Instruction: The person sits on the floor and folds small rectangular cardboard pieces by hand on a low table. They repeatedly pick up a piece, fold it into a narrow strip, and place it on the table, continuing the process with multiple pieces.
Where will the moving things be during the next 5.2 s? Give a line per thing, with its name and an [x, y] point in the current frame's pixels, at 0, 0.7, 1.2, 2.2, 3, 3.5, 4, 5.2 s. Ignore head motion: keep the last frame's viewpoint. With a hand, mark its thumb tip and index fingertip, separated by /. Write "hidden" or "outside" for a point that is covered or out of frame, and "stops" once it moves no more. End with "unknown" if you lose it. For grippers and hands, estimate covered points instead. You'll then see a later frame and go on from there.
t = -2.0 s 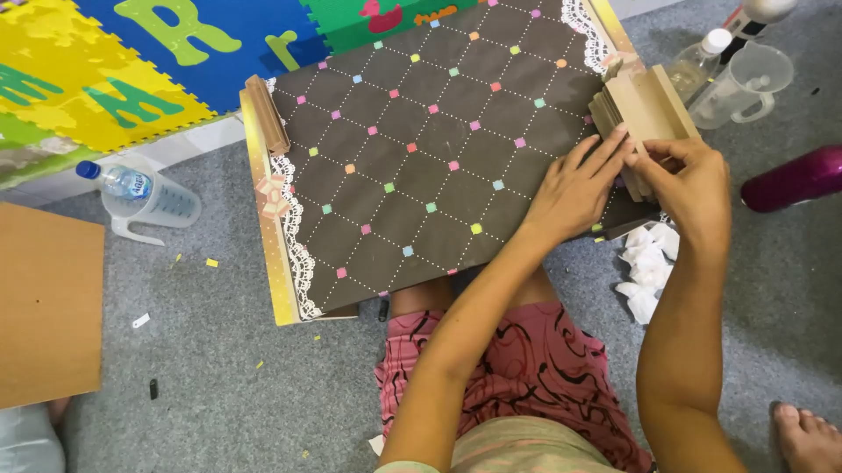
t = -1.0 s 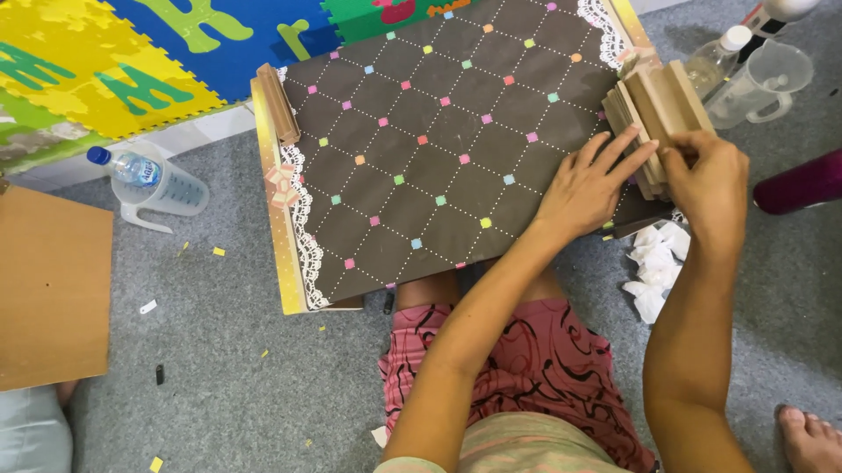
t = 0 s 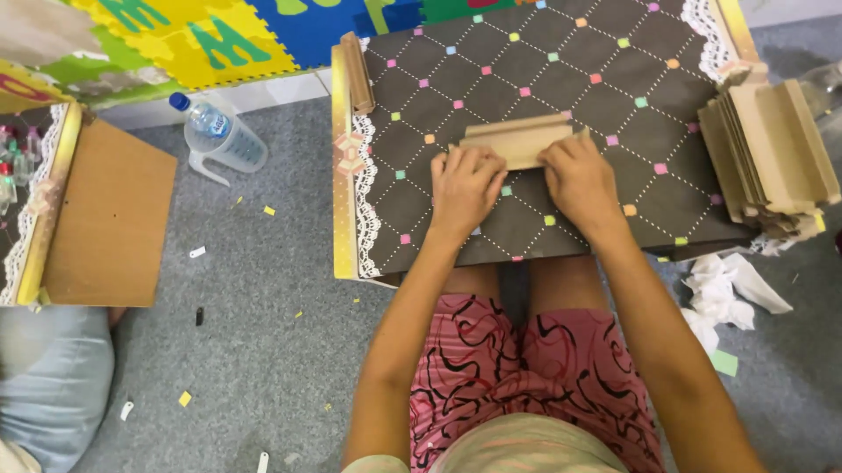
left hand: [504, 172]/[501, 166] [505, 173]/[506, 170] [503, 169]/[507, 167] [509, 161]/[508, 167] [504, 172]/[505, 165] [483, 172]/[485, 168] [480, 170]/[478, 163] [515, 190]/[510, 162]
right hand: [549, 163]/[544, 161] [534, 170]/[536, 167] [537, 166]/[539, 162] [535, 174]/[532, 161] [523, 186]/[522, 158] [520, 187]/[521, 158] [516, 186]/[510, 164] [519, 187]/[523, 158]

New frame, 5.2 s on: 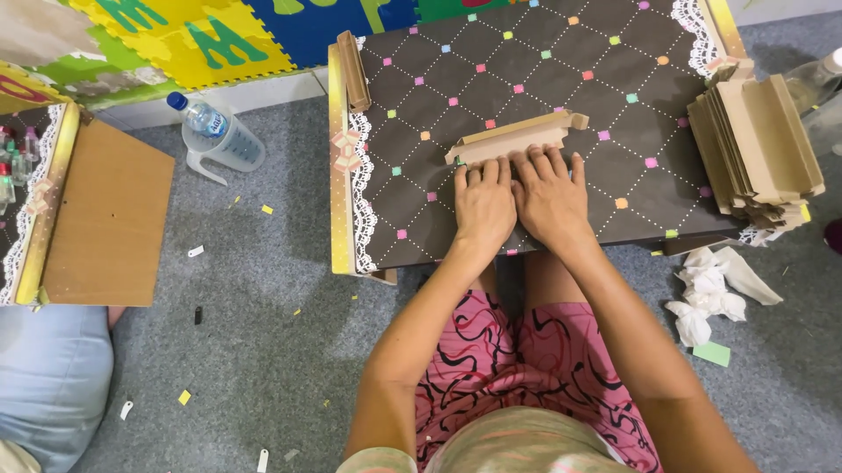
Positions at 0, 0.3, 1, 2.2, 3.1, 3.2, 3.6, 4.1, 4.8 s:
brown die-cut cardboard piece: [516, 139] [514, 139] [514, 139] [521, 141] [516, 139] [526, 137] [540, 139] [536, 147] [538, 140]
left hand: [509, 187]/[504, 160] [510, 182]/[509, 156] [511, 174]/[513, 153] [492, 170]/[511, 160] [524, 185]/[518, 165] [512, 178]/[515, 167] [504, 170]/[510, 163] [511, 172]/[513, 168] [507, 165]/[507, 160]
right hand: [512, 184]/[516, 156] [515, 185]/[521, 155] [523, 183]/[524, 156] [555, 143]/[559, 139] [543, 177]/[549, 162] [545, 174]/[552, 156] [557, 158]/[558, 160] [546, 170]/[550, 167] [548, 160]/[552, 161]

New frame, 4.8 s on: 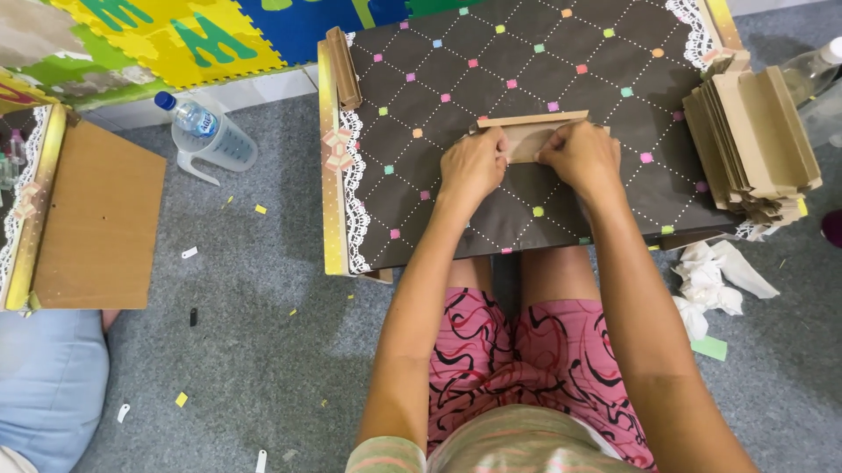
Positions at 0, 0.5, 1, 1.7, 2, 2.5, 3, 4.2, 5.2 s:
left hand: [500, 163]/[500, 157] [522, 186]/[520, 161] [526, 186]/[522, 160] [520, 183]/[524, 158] [525, 185]/[525, 158] [522, 190]/[524, 160] [524, 187]/[525, 159] [518, 191]/[520, 162] [510, 173]/[509, 166]
right hand: [542, 157]/[546, 157] [540, 156]/[545, 156] [545, 162]/[546, 160] [536, 186]/[533, 159] [531, 185]/[533, 156] [531, 186]/[534, 157] [531, 185]/[534, 156] [530, 180]/[531, 162] [539, 168]/[544, 164]

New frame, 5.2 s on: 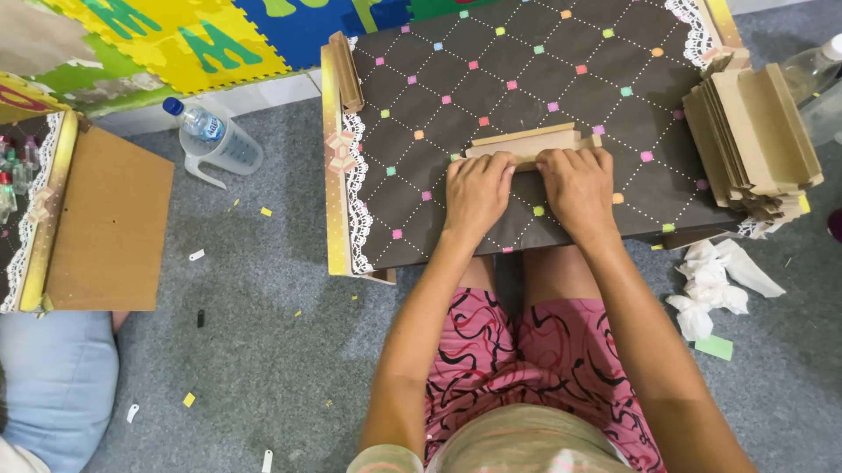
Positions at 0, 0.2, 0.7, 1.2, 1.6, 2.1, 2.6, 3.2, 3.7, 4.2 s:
left hand: [511, 172]/[509, 165] [510, 172]/[509, 163] [511, 172]/[518, 167] [510, 165]/[518, 151] [511, 165]/[515, 127] [510, 165]/[514, 156] [515, 168]/[513, 151] [527, 176]/[517, 147] [529, 188]/[520, 150] [528, 187]/[520, 150]
right hand: [540, 167]/[544, 163] [540, 165]/[544, 158] [543, 169]/[537, 171] [540, 162]/[545, 145] [539, 140]/[546, 139] [538, 157]/[540, 150] [522, 171]/[525, 145] [526, 172]/[550, 141] [532, 175]/[538, 155] [538, 165]/[545, 165]

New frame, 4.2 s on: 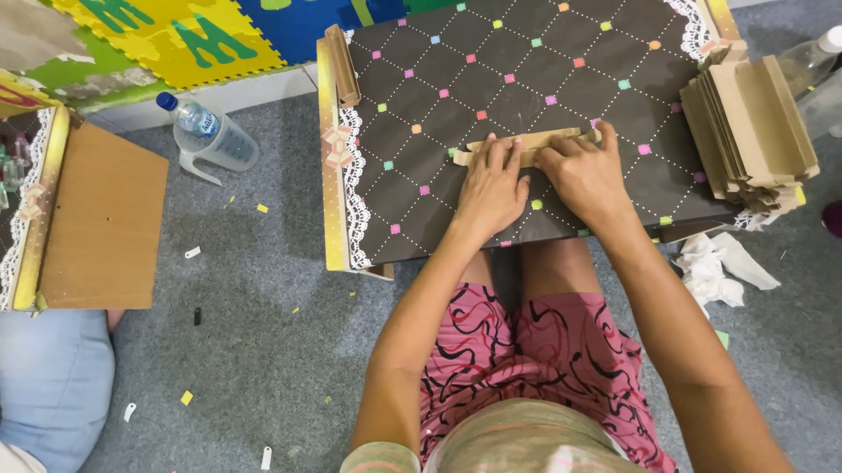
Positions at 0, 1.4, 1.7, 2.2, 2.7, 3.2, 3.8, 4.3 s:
brown die-cut cardboard piece: [528, 147] [524, 145] [523, 145] [534, 145] [520, 172] [528, 174] [527, 176] [526, 181]
left hand: [527, 181]/[519, 143] [507, 156]/[509, 155] [505, 157]/[507, 158] [512, 149]/[523, 138] [524, 189]/[512, 151] [523, 159]/[517, 137] [520, 162]/[519, 128] [519, 163]/[518, 126]
right hand: [538, 159]/[544, 159] [537, 143]/[536, 124] [534, 139]/[530, 134] [557, 134]/[557, 131] [528, 136]/[543, 120] [527, 141]/[528, 125] [530, 132]/[528, 116] [539, 129]/[530, 126]

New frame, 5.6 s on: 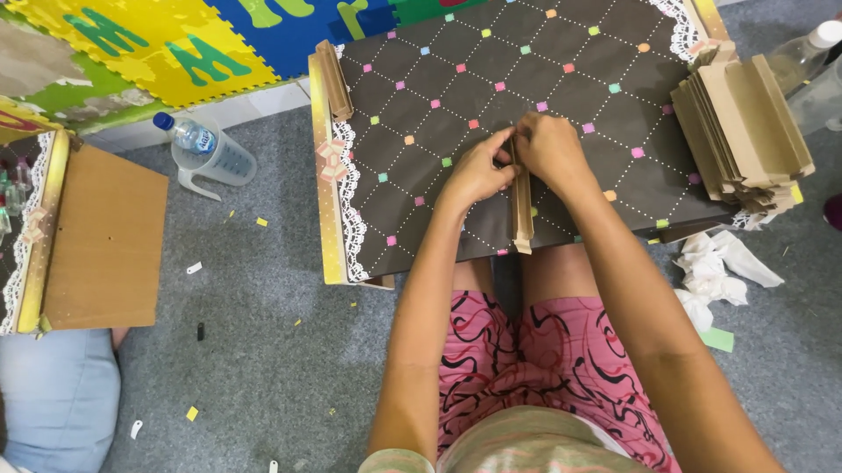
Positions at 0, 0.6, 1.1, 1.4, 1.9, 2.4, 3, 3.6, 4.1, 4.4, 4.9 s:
brown die-cut cardboard piece: [521, 192] [524, 189] [549, 162] [520, 141] [518, 163] [522, 169] [521, 178] stops
left hand: [516, 173]/[515, 132] [516, 174]/[515, 131] [491, 171]/[495, 125] [485, 180]/[488, 153] [522, 208]/[508, 176] [517, 164]/[512, 125] [512, 169]/[515, 130] [515, 169]/[513, 130] stops
right hand: [524, 137]/[521, 134] [522, 138]/[521, 133] [504, 167]/[504, 139] [502, 167]/[502, 145] [528, 134]/[538, 120] [529, 138]/[526, 125] [531, 135]/[524, 123] [533, 122]/[525, 127] [524, 135]/[524, 134] [526, 137]/[522, 132] [504, 150]/[522, 134]

